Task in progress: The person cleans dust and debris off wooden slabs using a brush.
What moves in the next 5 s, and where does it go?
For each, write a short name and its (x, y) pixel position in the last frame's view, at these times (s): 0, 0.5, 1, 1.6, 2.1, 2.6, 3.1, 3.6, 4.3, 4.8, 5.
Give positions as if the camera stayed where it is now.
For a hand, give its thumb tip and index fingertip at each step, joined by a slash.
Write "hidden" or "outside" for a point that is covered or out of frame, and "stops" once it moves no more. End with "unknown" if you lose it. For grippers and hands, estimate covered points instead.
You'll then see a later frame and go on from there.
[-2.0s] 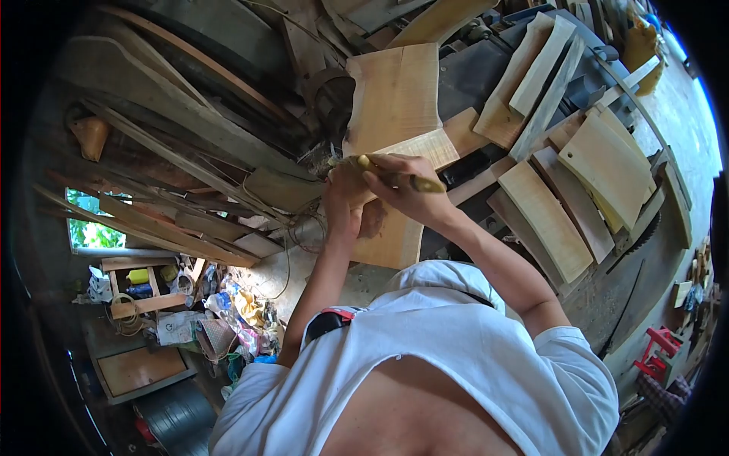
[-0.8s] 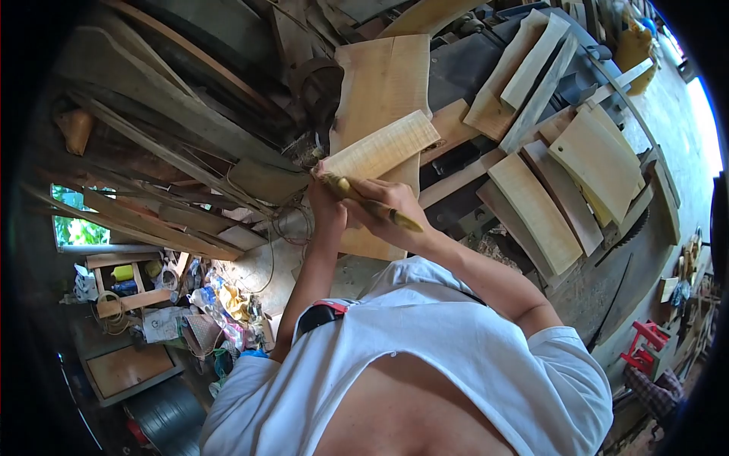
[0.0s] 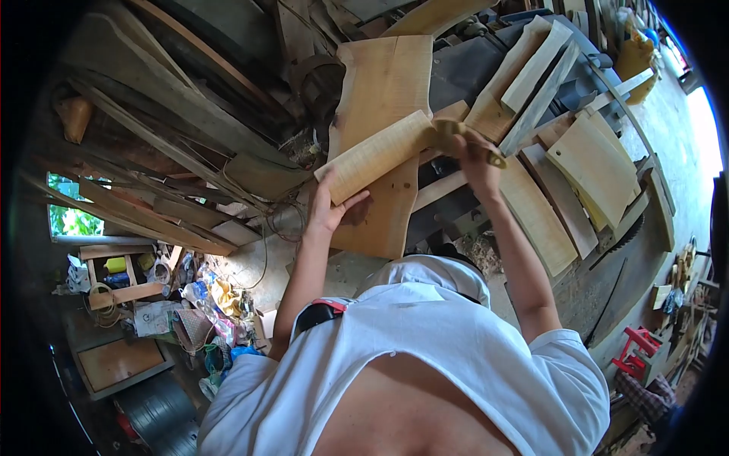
paintbrush with yellow handle: (465, 139) (468, 131) (378, 187) (372, 193) (386, 205) (416, 187) (498, 141) (437, 142) (456, 120) (452, 144) (425, 169)
short pale board with saw marks: (376, 156) (388, 155) (380, 156) (382, 155) (384, 157) (384, 157) (368, 132) (361, 154) (373, 158) (375, 153) (381, 153)
left hand: (332, 168)/(343, 166) (347, 160)/(336, 126) (303, 164)/(332, 154) (314, 166)/(333, 158) (320, 161)/(346, 159) (323, 158)/(342, 156) (343, 170)/(336, 142) (300, 185)/(299, 168) (333, 180)/(341, 172) (322, 169)/(339, 164) (326, 167)/(344, 162)
right hand: (457, 138)/(460, 129) (460, 127)/(463, 116) (355, 192)/(354, 170) (356, 196)/(354, 172) (377, 205)/(375, 179) (415, 184)/(409, 165) (485, 131)/(485, 121) (422, 141)/(422, 124) (440, 119)/(439, 110) (440, 137)/(434, 129) (422, 166)/(420, 148)

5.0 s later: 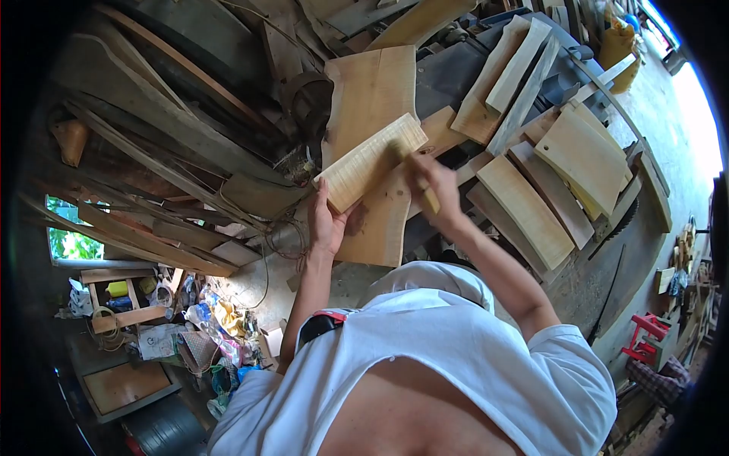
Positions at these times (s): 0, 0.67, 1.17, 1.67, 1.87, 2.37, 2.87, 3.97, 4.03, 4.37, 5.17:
paintbrush with yellow handle: (416, 174) (394, 188) (437, 146) (450, 126) (402, 171) (466, 119) (614, 186) (579, 180) (580, 181) (583, 183) (603, 237)
short pale board with saw marks: (371, 162) (373, 161) (368, 162) (371, 161) (373, 161) (375, 163) (522, 207) (539, 203) stops
long live-edge wooden slab: (489, 80) (489, 80) (489, 80) (489, 80) (489, 80) (489, 80) (489, 80) (489, 80) (499, 69) (479, 58) (411, 111)
left hand: (319, 180)/(337, 174) (320, 180)/(337, 175) (320, 181)/(334, 175) (318, 182)/(333, 175) (320, 179)/(336, 174) (331, 185)/(337, 180) (489, 170)/(492, 172) (485, 124)/(453, 99) (483, 120)/(456, 97) (452, 76)/(448, 71) (362, 172)/(352, 151)
right hand: (412, 172)/(409, 155) (392, 191)/(385, 168) (424, 147)/(423, 129) (433, 128)/(433, 121) (401, 176)/(390, 153) (455, 114)/(458, 106) (611, 164)/(613, 158) (576, 165)/(581, 155) (577, 167)/(582, 157) (581, 169)/(585, 161) (606, 224)/(614, 199)

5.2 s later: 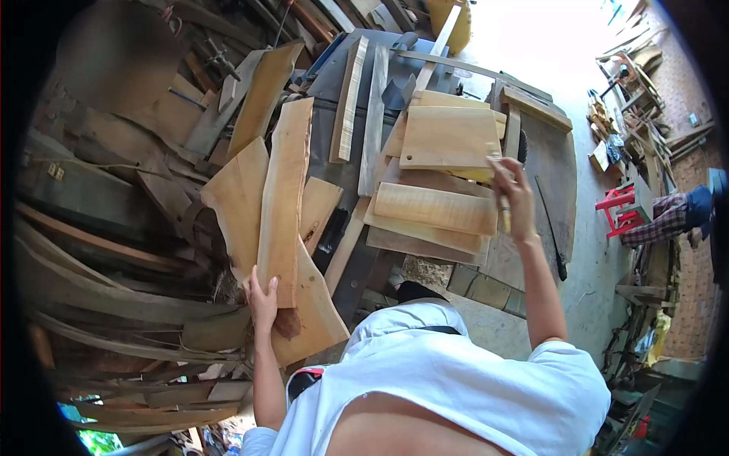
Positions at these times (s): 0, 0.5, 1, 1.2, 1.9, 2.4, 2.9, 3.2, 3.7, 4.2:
paintbrush with yellow handle: (502, 196) (527, 215) stops
long live-edge wooden slab: (285, 199) (287, 198) (300, 206) (300, 215) (277, 260) (280, 254) stops
narrow pale wooden strip: (349, 99) (349, 99) (349, 99) (349, 99) (349, 99) (349, 99) (348, 95) (343, 94) (251, 269) (249, 288)
left hand: (272, 280)/(255, 267) (280, 281)/(256, 270) (301, 280)/(280, 279) (291, 297)/(288, 299) (287, 388)/(274, 378) (288, 398)/(278, 387) (285, 362)/(265, 356) (283, 359)/(265, 355) (257, 349)/(246, 339) (285, 314)/(258, 301)
right hand: (497, 185)/(489, 160) (537, 199)/(522, 185) (332, 207)/(314, 205) (299, 248)/(285, 232) (301, 328)/(288, 315) (298, 282)/(294, 273) (329, 151)/(347, 131) (325, 129)/(327, 130) (290, 334)/(286, 316) (292, 352)/(293, 344)

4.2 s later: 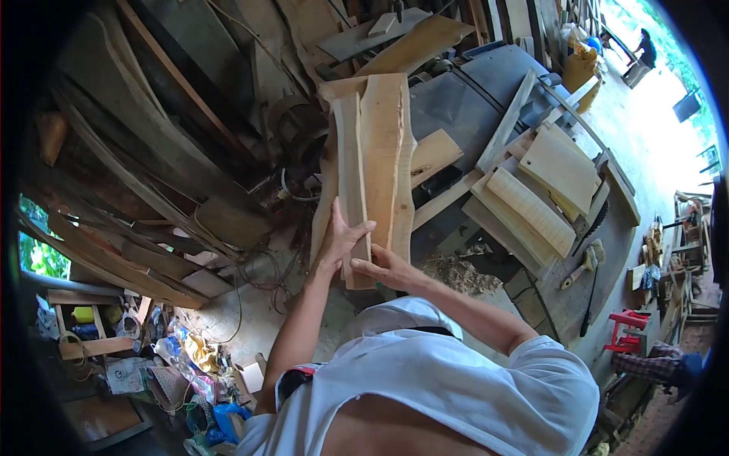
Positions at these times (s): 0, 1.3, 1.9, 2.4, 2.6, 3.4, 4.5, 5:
narrow pale wooden strip: (352, 177) (488, 117) (493, 111) stops
short board with a dark knot: (433, 157) (433, 157) (424, 159) (412, 166) (413, 154) (436, 109) (380, 212) (375, 217)
left hand: (370, 221)/(341, 198) (342, 194)/(324, 179) (321, 208)/(311, 224) (303, 237)/(294, 251) (304, 238)/(297, 252) (328, 225)/(320, 241) (334, 241)/(336, 230) (335, 238)/(341, 233)
right hand: (359, 259)/(357, 254) (486, 101)/(493, 98) (442, 162)/(422, 134) (451, 155)/(423, 131) (450, 139)/(419, 115) (457, 109)/(439, 85) (443, 223)/(433, 203) (580, 273)/(581, 263)

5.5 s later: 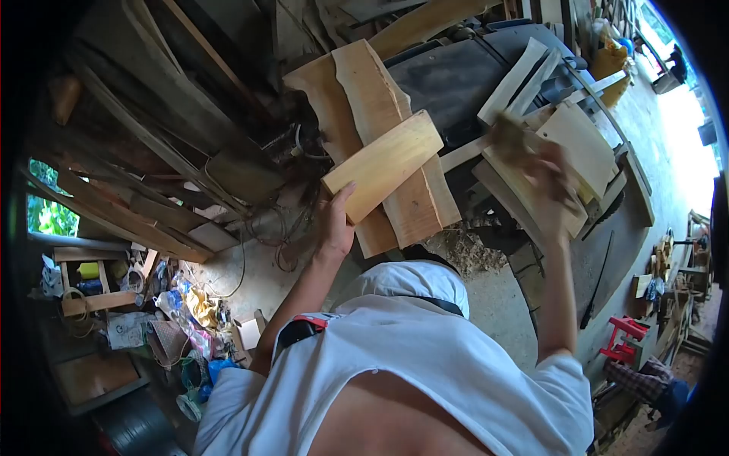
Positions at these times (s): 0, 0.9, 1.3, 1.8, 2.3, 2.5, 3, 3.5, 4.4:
paintbrush with yellow handle: (530, 163) (438, 152) (442, 150) (393, 183) (346, 194) (397, 140) (353, 203) (485, 109) (429, 148)
short board with a dark knot: (383, 165) (376, 170) (378, 172) (381, 169) (383, 169) (373, 175) (380, 168) (380, 153) (377, 189)
left hand: (351, 184)/(344, 171) (310, 185)/(343, 170) (311, 188)/(341, 173) (308, 185)/(334, 171) (307, 193)/(343, 179) (304, 195)/(341, 178) (306, 197)/(342, 182) (333, 191)/(328, 168) (323, 214)/(330, 202)
right hand: (530, 165)/(530, 154) (431, 151)/(426, 148) (444, 142)/(439, 146) (392, 184)/(390, 177) (341, 189)/(341, 183) (395, 129)/(393, 135) (348, 201)/(348, 201) (485, 104)/(478, 105) (429, 153)/(427, 150)

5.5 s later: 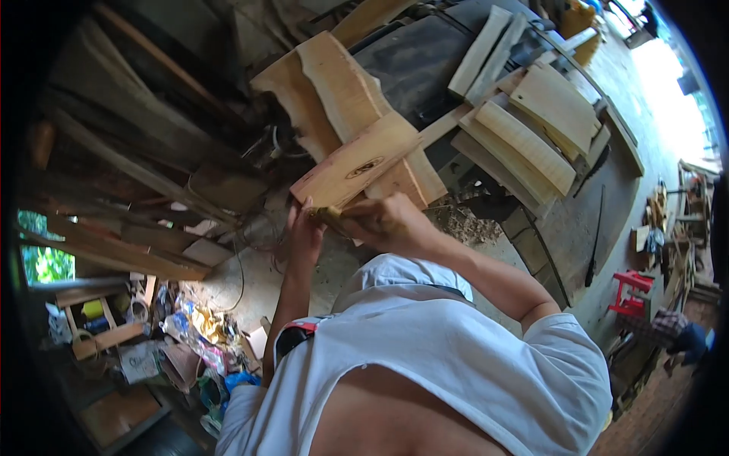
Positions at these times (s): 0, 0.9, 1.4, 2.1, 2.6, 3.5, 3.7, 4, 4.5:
paintbrush with yellow handle: (353, 220) (583, 192) (583, 209) (614, 155) (471, 130) (414, 119) (414, 119) (414, 119) (417, 114)
short board with a dark knot: (357, 166) (496, 161) (539, 144) (548, 138) stops
left hand: (305, 200)/(309, 190) (429, 114)/(445, 139) (510, 121)/(503, 127) (421, 126)/(425, 126) (332, 160)/(313, 144) (337, 184)/(319, 171) stops
right hand: (353, 227)/(345, 214) (569, 182)/(571, 169) (581, 188)/(578, 205) (610, 142)/(615, 137) (484, 152)/(470, 136) (452, 69)/(465, 50) (454, 55)/(489, 50) (460, 65)/(482, 48) (415, 124)/(424, 123)

